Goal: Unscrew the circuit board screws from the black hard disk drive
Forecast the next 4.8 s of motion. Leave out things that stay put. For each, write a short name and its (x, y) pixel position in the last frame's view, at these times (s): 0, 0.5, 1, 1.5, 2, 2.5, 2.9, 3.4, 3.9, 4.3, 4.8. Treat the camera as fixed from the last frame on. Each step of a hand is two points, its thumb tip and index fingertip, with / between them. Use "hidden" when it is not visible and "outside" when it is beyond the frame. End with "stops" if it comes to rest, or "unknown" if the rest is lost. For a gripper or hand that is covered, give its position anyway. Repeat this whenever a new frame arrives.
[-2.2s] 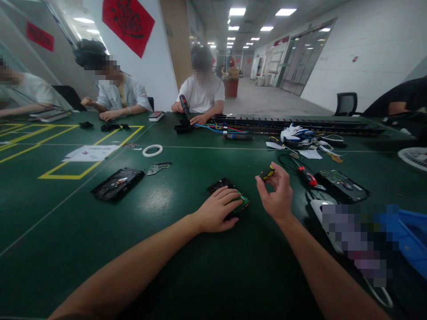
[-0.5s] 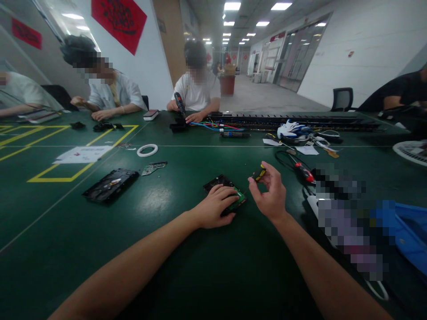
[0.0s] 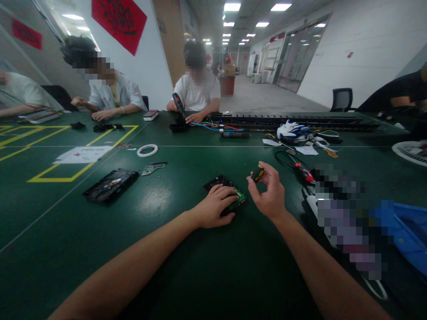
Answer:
right hand: (250, 181)/(261, 162) (250, 179)/(259, 162) (252, 178)/(257, 161) (251, 179)/(253, 161) (249, 180)/(252, 162) (250, 179)/(250, 163) (253, 178)/(250, 162) (250, 178)/(252, 162) (247, 179)/(248, 165) (250, 178)/(252, 162) (253, 177)/(251, 158)

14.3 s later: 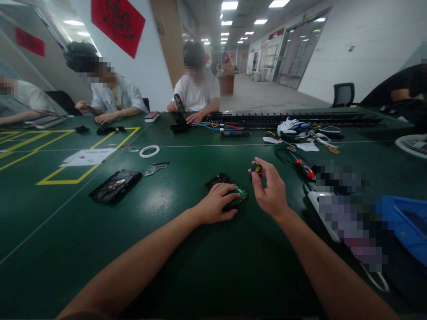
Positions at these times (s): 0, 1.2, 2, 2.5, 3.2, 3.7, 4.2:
yellow and black screwdriver: (256, 169) (256, 169) (251, 189) (250, 189) (239, 182) (239, 184) (243, 188)
right hand: (255, 174)/(255, 158) (254, 175)/(256, 156) (245, 188)/(248, 191) (245, 189)/(248, 192) (236, 182)/(237, 182) (237, 185)/(238, 185) (240, 189)/(236, 186)

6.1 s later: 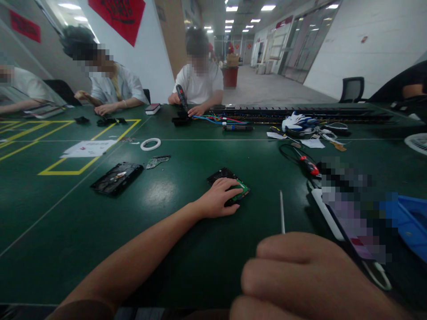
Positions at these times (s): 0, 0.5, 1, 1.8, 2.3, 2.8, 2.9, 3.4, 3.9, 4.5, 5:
yellow and black screwdriver: (283, 227) (261, 160) (260, 162) (259, 163) (261, 162) (261, 163) (261, 162) (261, 162) (263, 162) (254, 165) (254, 165)
right hand: (245, 319)/(228, 312) (258, 162)/(261, 149) (256, 167)/(261, 150) (254, 169)/(263, 150) (255, 169)/(266, 149) (256, 169)/(266, 150) (256, 169)/(266, 150) (256, 169)/(266, 150) (256, 169)/(270, 149) (248, 172)/(260, 153) (248, 172)/(259, 153)

